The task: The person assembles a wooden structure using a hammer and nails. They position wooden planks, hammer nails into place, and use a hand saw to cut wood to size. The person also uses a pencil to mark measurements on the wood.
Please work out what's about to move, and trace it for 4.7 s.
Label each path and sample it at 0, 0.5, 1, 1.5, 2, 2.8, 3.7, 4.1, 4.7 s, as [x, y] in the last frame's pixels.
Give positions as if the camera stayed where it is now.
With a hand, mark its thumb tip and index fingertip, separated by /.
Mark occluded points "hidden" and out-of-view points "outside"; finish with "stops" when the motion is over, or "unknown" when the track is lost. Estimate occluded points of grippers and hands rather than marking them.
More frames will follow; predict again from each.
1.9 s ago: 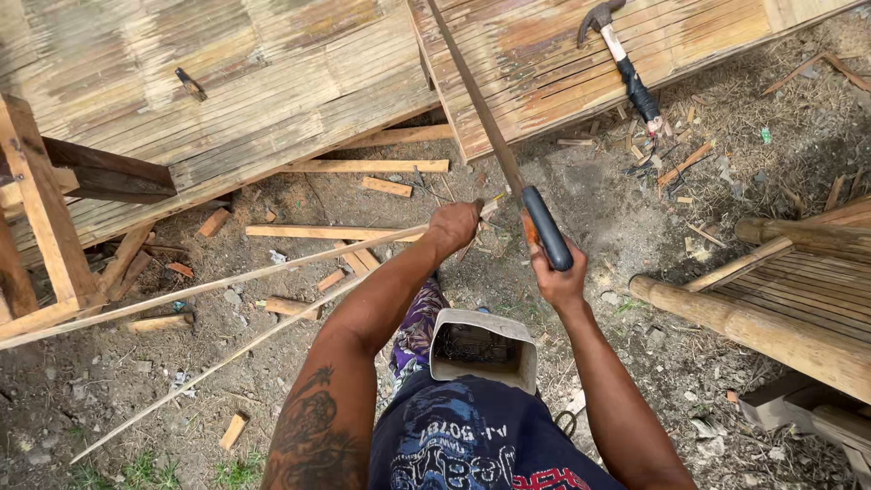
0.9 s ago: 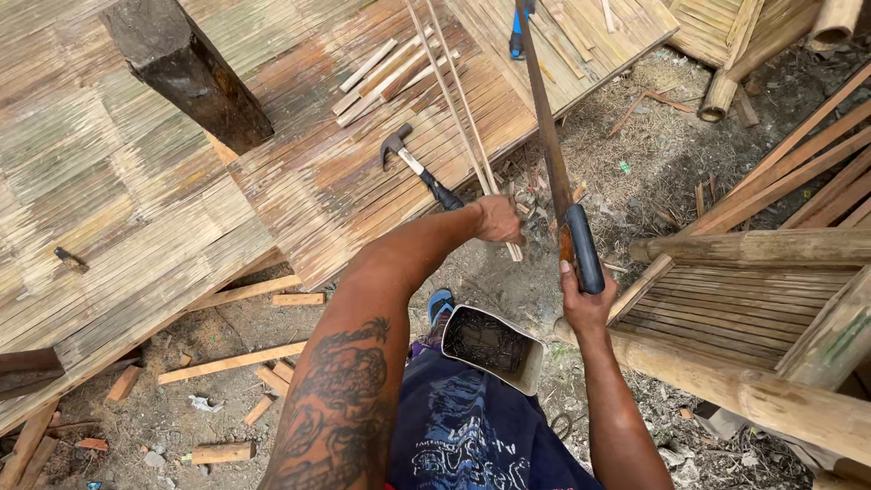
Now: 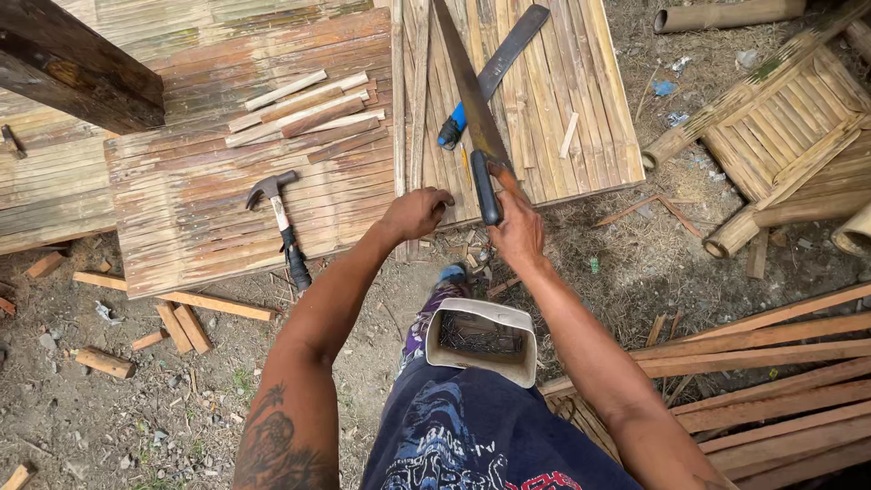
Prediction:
hand saw with brown handle: [470, 102] [484, 79] stops
bundle of long bamboo slats: hidden hidden hidden outside outside outside outside [349, 28] [337, 129]
left hand: [437, 212]/[445, 203] [455, 148]/[453, 142] [639, 106]/[635, 102] [626, 24]/[622, 24] outside outside outside [682, 28]/[659, 62] [636, 122]/[609, 154]
right hand: [489, 216]/[494, 197] [564, 170]/[557, 152] [667, 126]/[654, 122] [659, 5]/[645, 8] outside outside outside [574, 7]/[567, 15] [514, 139]/[496, 132]

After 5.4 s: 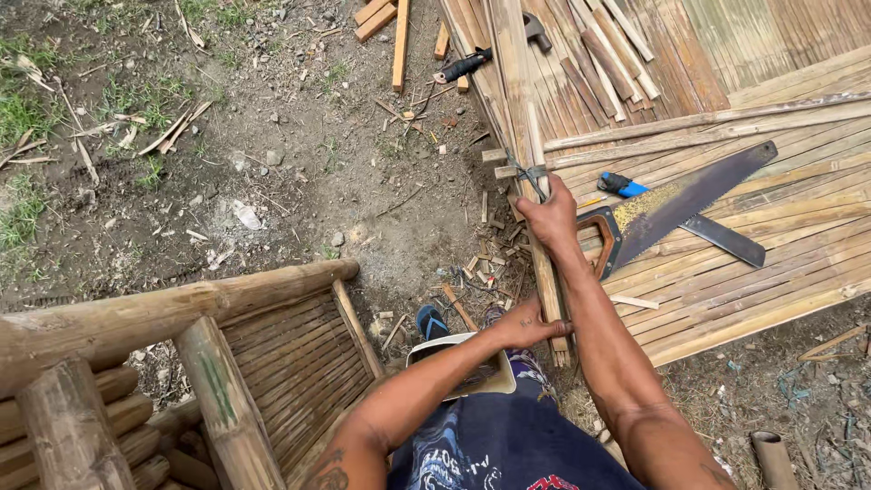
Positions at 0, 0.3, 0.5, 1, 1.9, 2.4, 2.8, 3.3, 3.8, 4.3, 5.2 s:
hand saw with brown handle: [667, 207] [667, 207] [667, 207] [667, 207] [663, 210] [693, 254] [630, 240] stops
bundle of long bamboo slats: [517, 88] [501, 38] outside outside outside outside outside outside outside outside outside
machete with blue handle: [694, 225] [694, 225] [694, 225] [694, 225] [694, 225] [682, 216] [685, 132] outside outside outside outside
left hand: [571, 330]/[556, 293] [514, 260]/[513, 248] [487, 177]/[487, 169] [450, 37]/[455, 39] [521, 141]/[526, 149] [605, 202]/[636, 181] [587, 132]/[598, 122] outside outside outside outside
right hand: [519, 198]/[538, 176] [494, 145]/[515, 125] [491, 85]/[516, 62] outside [587, 202]/[615, 213] [606, 241]/[623, 238] [622, 160]/[628, 167] outside outside outside outside

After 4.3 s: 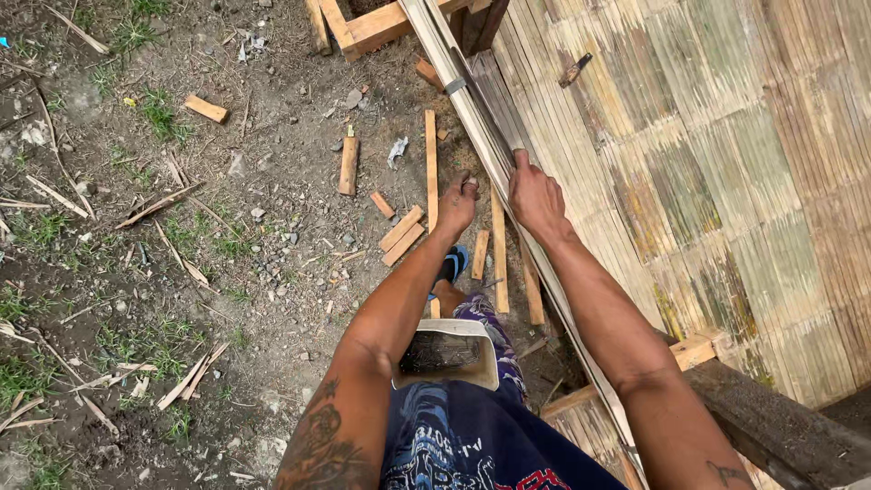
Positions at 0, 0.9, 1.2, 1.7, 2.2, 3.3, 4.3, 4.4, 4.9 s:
bundle of long bamboo slats: [524, 211] [499, 169] [551, 248] [553, 280] [573, 318] [575, 297] [563, 339] [557, 329] [555, 311]
machete with blue handle: [490, 120] [525, 128] [671, 273] [600, 453] [598, 419] outside outside stops
claw hammer with black grip: outside outside outside outside outside outside outside outside [574, 444]
left hand: [472, 183]/[469, 173] [510, 207]/[498, 226] [562, 274]/[567, 269] [553, 336]/[592, 327] [546, 327]/[604, 337] [567, 364]/[619, 361] [553, 424]/[576, 431] [550, 413]/[576, 417] [547, 382]/[565, 379]
right hand: [515, 173]/[520, 162] [536, 194]/[546, 191] [617, 304]/[633, 305] [567, 417]/[570, 422] [577, 394]/[573, 383] outside outside outside [580, 452]/[588, 423]

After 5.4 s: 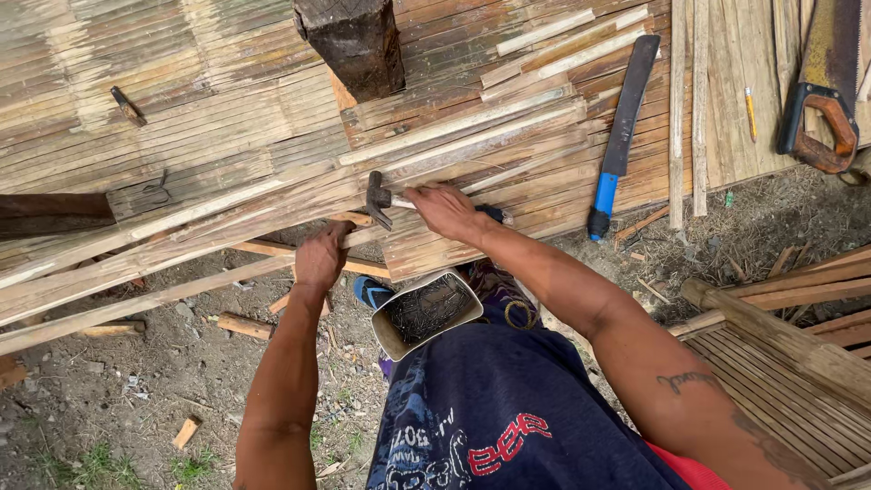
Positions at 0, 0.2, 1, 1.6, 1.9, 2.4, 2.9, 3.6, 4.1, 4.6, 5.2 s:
bundle of long bamboo slats: [293, 218] [295, 221] [296, 215] [301, 218] outside stops
claw hammer with black grip: [429, 206] [436, 211] [429, 232] [426, 234] [417, 233] [308, 271] [177, 311] [121, 255] outside outside outside
single pale bamboo slat: [347, 159] [347, 159] [347, 159] [347, 159] [347, 159] [347, 159] [347, 159] [280, 166] outside outside outside
left hand: [348, 243]/[349, 229] [352, 240]/[347, 232] [362, 233]/[345, 211] [360, 230]/[346, 212] [358, 230]/[347, 212] [280, 357]/[279, 346] outside/[360, 476] outside [107, 392]/[118, 388] outside outside
right hand: [429, 211]/[417, 204] [430, 212]/[414, 198] [422, 232]/[404, 223] [417, 240]/[401, 225] [411, 237]/[397, 217] [304, 283]/[293, 264] [178, 319]/[162, 312] [106, 275]/[125, 259] outside outside outside

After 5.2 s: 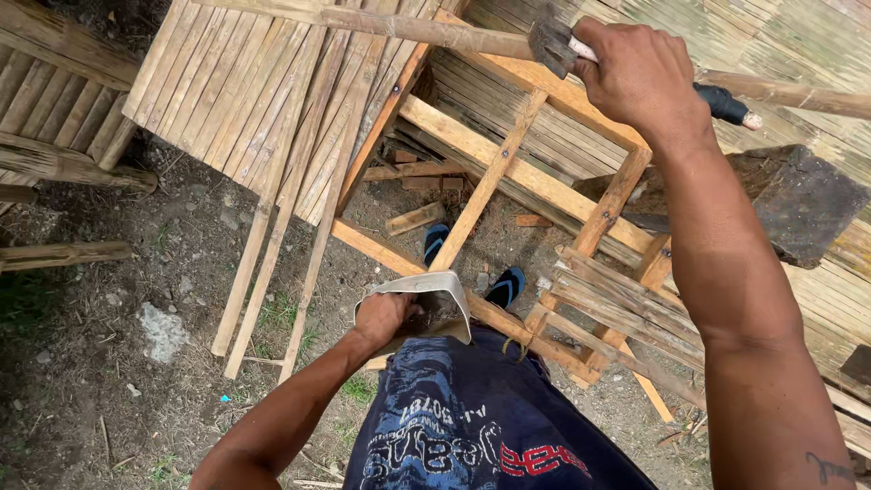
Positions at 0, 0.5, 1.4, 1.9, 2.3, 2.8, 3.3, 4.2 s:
claw hammer with black grip: [633, 71] [622, 98] [624, 98] [588, 95] [604, 124] [591, 125] [593, 119] [493, 46]
single pale bamboo slat: [544, 50] [545, 81] [563, 105] [569, 115] [573, 119] [568, 119] [573, 99] [567, 78]
left hand: [419, 313]/[406, 306] [416, 240]/[430, 230] [500, 43]/[501, 34] [550, 83]/[555, 72] [513, 73]/[519, 61] [508, 69]/[518, 56] [437, 18]/[438, 6] [443, 17]/[438, 12]
right hand: [579, 63]/[584, 40] [580, 75]/[598, 80] [585, 75]/[597, 82] [570, 87]/[585, 80] [591, 111]/[599, 97] [583, 111]/[593, 92] [579, 105]/[590, 100] [488, 66]/[501, 59]

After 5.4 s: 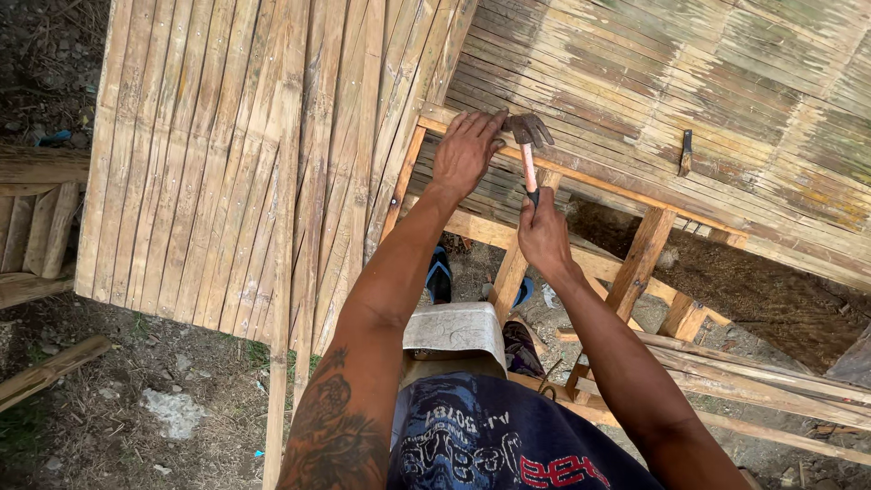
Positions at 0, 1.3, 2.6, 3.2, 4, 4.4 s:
claw hammer with black grip: [531, 180] [481, 154] [539, 268] [588, 255] [605, 233] [584, 219]
single pale bamboo slat: [582, 165] [579, 172] [600, 179] stops
left hand: [501, 145]/[504, 111] [488, 149]/[500, 116] [461, 387]/[468, 374] [539, 177]/[549, 167] [554, 161]/[554, 157] [554, 159]/[555, 153]
right hand: [524, 202]/[531, 201] [486, 168]/[496, 169] [533, 281]/[538, 278] [581, 269]/[578, 274] [600, 243]/[602, 238] [584, 239]/[587, 237]

